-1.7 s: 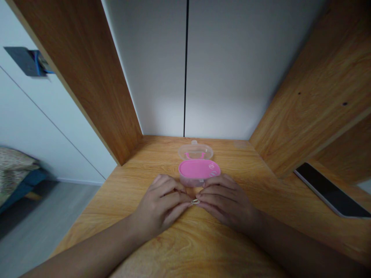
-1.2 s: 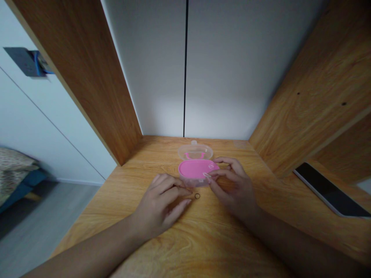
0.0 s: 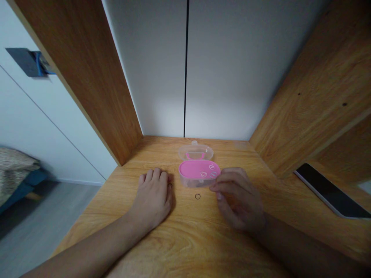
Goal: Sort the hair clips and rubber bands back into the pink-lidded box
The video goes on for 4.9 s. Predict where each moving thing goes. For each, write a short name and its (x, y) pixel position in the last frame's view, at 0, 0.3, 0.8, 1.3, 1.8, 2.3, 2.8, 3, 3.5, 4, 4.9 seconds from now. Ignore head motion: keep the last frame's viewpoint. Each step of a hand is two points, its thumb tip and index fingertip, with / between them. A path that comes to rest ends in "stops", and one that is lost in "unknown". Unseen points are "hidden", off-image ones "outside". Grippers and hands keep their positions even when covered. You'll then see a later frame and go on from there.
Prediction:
small black rubber band: (198, 196) (196, 197) (194, 199) (193, 202) (193, 209) (194, 212) (197, 209) (198, 207) (193, 207) (195, 206) (189, 193)
left hand: (168, 185)/(169, 185) (168, 186)/(169, 187) (172, 183)/(175, 185) (186, 203)/(188, 205) (189, 207)/(188, 217) (189, 210)/(189, 219) (189, 215)/(196, 217) (193, 213)/(195, 210) (192, 210)/(193, 216) (190, 208)/(196, 202) (185, 195)/(188, 194)
right hand: (219, 192)/(211, 191) (203, 199)/(202, 202) (200, 202)/(203, 207) (203, 209)/(197, 207) (204, 214)/(193, 211) (202, 214)/(195, 213) (203, 210)/(198, 207) (202, 208)/(199, 207) (198, 213)/(195, 208) (199, 210)/(198, 207) (206, 187)/(211, 171)

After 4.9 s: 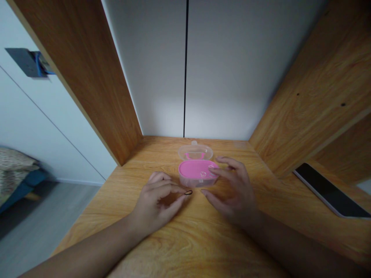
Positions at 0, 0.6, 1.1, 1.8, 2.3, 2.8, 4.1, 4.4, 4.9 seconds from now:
clear plastic box with pink lid: (198, 170) (194, 174) (191, 179) (190, 180) (191, 178) (194, 179) (195, 182) (196, 181) (196, 177)
small black rubber band: (188, 193) (177, 177) (175, 182) (174, 183) (175, 181) (175, 181) hidden hidden hidden
left hand: (185, 195)/(188, 194) (176, 179)/(176, 179) (175, 179)/(176, 181) (175, 179)/(175, 176) (188, 193)/(176, 166) (187, 193)/(166, 156) (190, 194)/(187, 169) (188, 191)/(187, 169) (195, 194)/(188, 169)
right hand: (206, 187)/(210, 171) (199, 188)/(204, 162) (198, 193)/(200, 166) (197, 196)/(199, 169) (195, 197)/(205, 156) (200, 193)/(212, 150) (197, 195)/(200, 178) (197, 192)/(200, 177) unknown

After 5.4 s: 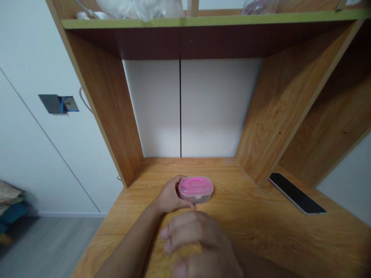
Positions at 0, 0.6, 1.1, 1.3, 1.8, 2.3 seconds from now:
clear plastic box with pink lid: (196, 189) (196, 189) (228, 178) (239, 174) (249, 174) (249, 174)
left hand: (195, 210)/(190, 183) (176, 194)/(178, 173) (169, 186)/(161, 181) (168, 184)/(160, 181) (168, 183)/(158, 183) (183, 209)/(182, 208)
right hand: (176, 272)/(168, 268) (181, 216)/(171, 198) unknown

